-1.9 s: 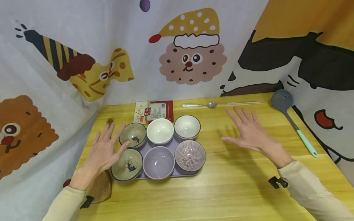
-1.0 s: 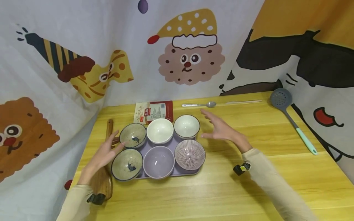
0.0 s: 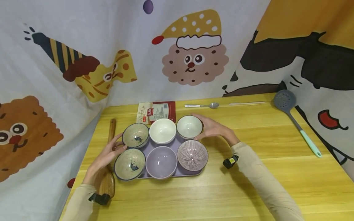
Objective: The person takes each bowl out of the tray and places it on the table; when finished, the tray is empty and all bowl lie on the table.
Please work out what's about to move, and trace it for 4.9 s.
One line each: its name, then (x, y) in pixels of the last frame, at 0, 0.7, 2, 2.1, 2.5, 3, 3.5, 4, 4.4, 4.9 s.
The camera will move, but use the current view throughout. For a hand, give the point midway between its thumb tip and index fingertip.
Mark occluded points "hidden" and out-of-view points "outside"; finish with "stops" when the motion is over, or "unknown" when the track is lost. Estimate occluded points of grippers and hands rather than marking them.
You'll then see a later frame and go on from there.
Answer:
white bowl with dark rim: (190, 128) (206, 119) (275, 112) stops
beige bowl with blue fish: (136, 136) (138, 136) (143, 137) stops
left hand: (124, 139) (127, 139) (131, 140) stops
right hand: (194, 127) (211, 119) (282, 113) (285, 113) (286, 113) (283, 112) (287, 112) (273, 113) (254, 119) (222, 133)

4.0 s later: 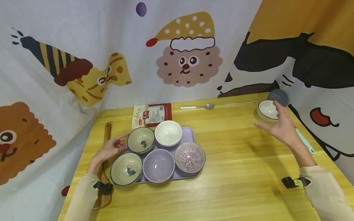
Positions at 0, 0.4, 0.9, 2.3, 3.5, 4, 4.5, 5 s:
pink striped bowl: (190, 158) (190, 158) (190, 158) (191, 158) (222, 142) (239, 137) (260, 135) (280, 134)
right hand: (268, 112) (249, 118) (219, 134) (195, 159) (226, 145) (243, 142) (265, 140) (284, 137)

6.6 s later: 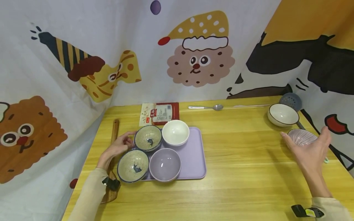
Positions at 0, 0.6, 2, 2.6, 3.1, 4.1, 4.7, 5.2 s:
plain white bowl: (176, 133) (176, 133) (176, 133) (175, 133) (177, 133) (207, 115) (233, 109) (249, 109)
right hand: (308, 131) (269, 116) (189, 125) (180, 133) (179, 133) (211, 116) (236, 110) (251, 109)

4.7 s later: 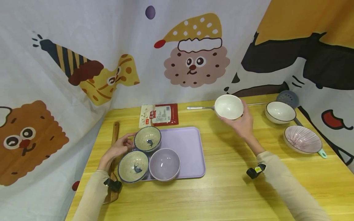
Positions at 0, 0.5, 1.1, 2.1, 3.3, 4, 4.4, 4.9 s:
plain white bowl: (229, 107) (245, 107) (249, 112) stops
right hand: (232, 109) (247, 108) (253, 112) (258, 112) (216, 115) (174, 147) (167, 163) (166, 166)

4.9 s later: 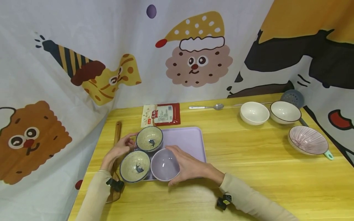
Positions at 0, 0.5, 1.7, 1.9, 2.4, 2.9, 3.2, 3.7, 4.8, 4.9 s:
plain purple bowl: (165, 165) (173, 162) (224, 140) (233, 140) (254, 141) (267, 142) (271, 142) stops
right hand: (168, 166) (175, 163) (226, 142) (235, 142) (256, 142) (271, 143) (276, 142) (273, 140) (226, 117) (219, 117)

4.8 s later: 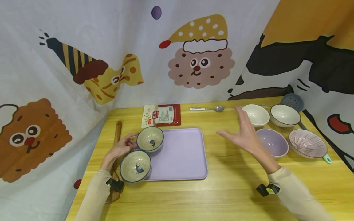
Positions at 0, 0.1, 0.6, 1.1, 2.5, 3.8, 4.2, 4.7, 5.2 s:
beige bowl with blue fish: (150, 140) (150, 140) (150, 140) (150, 140) (158, 130) (204, 112) (216, 111) (223, 114) (224, 115)
right hand: (228, 118) (220, 118) (187, 119) (166, 129) (161, 131) (206, 114) (218, 113) (226, 115) (228, 115)

